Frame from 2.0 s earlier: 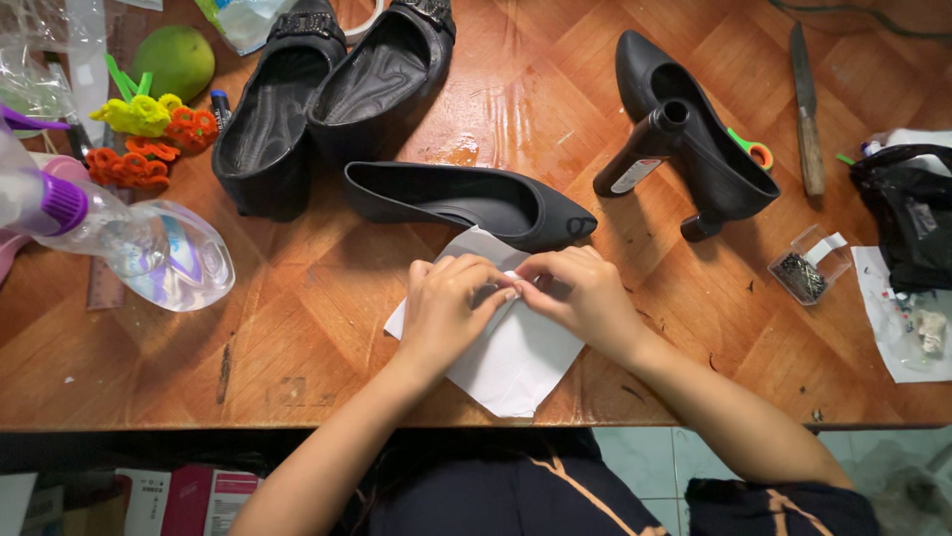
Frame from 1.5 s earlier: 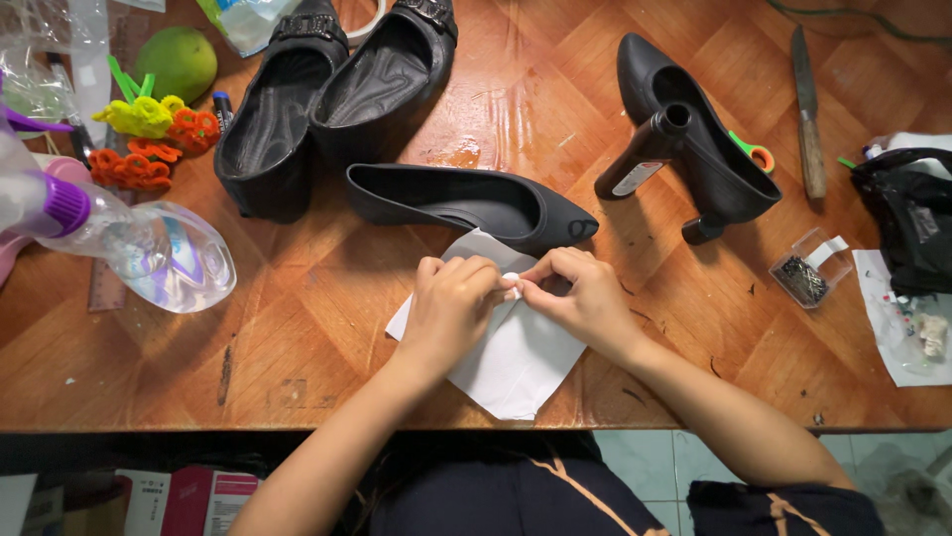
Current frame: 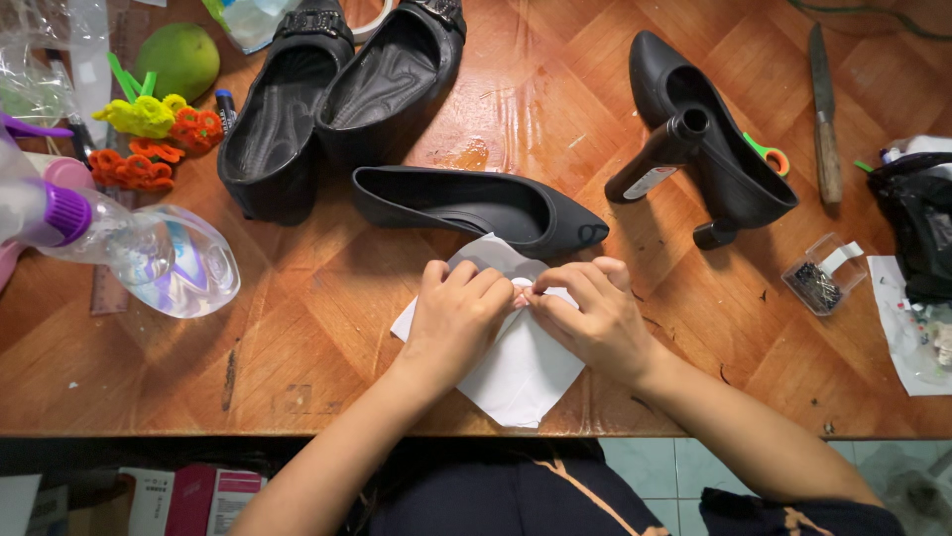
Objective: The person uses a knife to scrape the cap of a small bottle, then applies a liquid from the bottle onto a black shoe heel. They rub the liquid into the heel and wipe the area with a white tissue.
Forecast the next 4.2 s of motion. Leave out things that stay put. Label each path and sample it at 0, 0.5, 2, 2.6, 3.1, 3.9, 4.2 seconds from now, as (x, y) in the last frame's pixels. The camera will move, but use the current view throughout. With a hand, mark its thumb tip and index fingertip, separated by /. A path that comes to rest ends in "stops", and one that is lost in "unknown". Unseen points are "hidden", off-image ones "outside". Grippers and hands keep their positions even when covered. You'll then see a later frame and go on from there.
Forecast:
small white bottle cap: (521, 287) (520, 287) (574, 268) (573, 275) (548, 294) (536, 299) (538, 298)
left hand: (516, 302)/(508, 299) (525, 299)/(501, 300) (510, 292)/(498, 282) (517, 300)/(504, 291) (516, 294)/(507, 284) (537, 304)/(531, 291) (536, 300)/(529, 288)
right hand: (535, 306)/(536, 299) (550, 307)/(535, 296) (601, 256)/(577, 253) (600, 263)/(574, 261) (559, 310)/(559, 280) (545, 303)/(554, 291) (550, 297)/(556, 289)

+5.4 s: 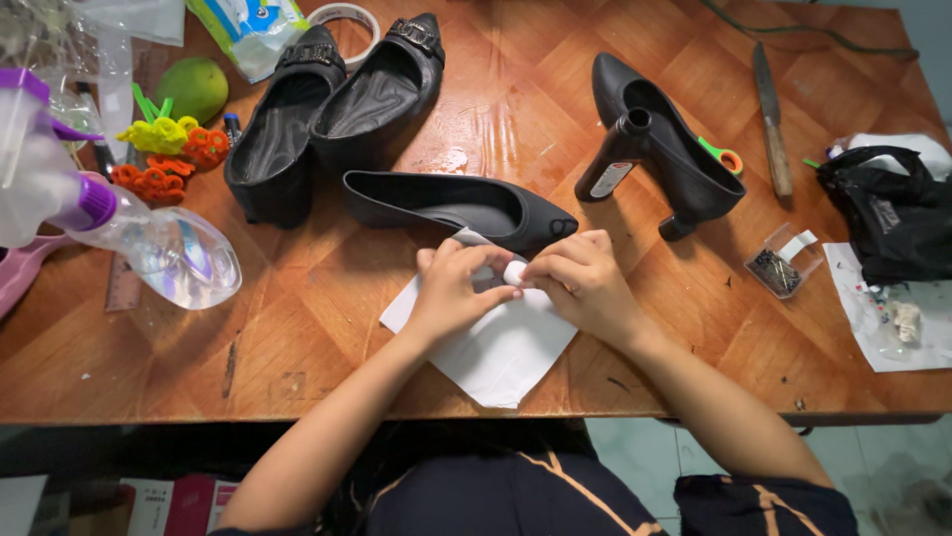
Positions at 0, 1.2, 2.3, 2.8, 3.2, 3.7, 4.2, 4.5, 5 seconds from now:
small white bottle cap: (516, 274) (537, 264) (538, 259) (514, 273) (520, 273) (518, 284) (510, 296) stops
white tissue sheet: (485, 322) (485, 322) (485, 322) (485, 322) (485, 322) (479, 327) (469, 327) stops
left hand: (524, 299)/(512, 267) (537, 291)/(517, 275) (529, 274)/(533, 242) (513, 285)/(507, 269) (516, 281)/(510, 279) (513, 287)/(506, 288) (504, 303)/(494, 298) stops
right hand: (530, 280)/(530, 277) (548, 271)/(551, 254) (554, 262)/(549, 243) (529, 279)/(527, 261) (531, 276)/(530, 268) (523, 286)/(528, 279) (521, 298)/(523, 292) (516, 295)/(520, 293) (509, 294)/(519, 276)

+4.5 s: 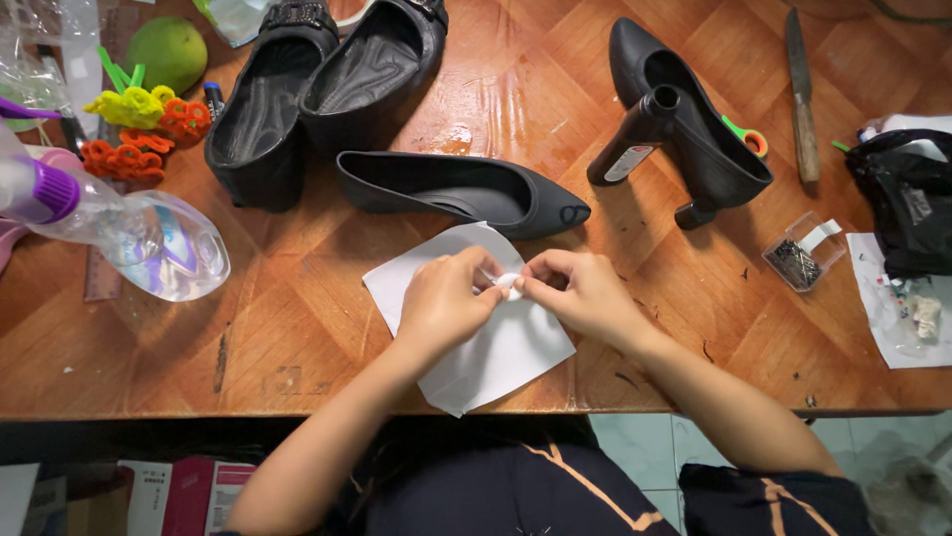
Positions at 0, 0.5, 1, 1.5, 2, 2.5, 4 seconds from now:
small white bottle cap: (509, 284) (508, 280) (505, 277) (507, 278) (513, 279) (512, 277) (526, 268)
left hand: (502, 292)/(494, 279) (503, 293)/(498, 287) (504, 290)/(494, 285) (498, 290)/(495, 283) (504, 290)/(503, 281) (522, 297)/(502, 269) (527, 292)/(517, 251)
right hand: (521, 284)/(524, 281) (514, 284)/(525, 264) (514, 288)/(514, 274) (511, 293)/(515, 275) (518, 301)/(523, 263) (520, 295)/(530, 268) (538, 283)/(536, 251)

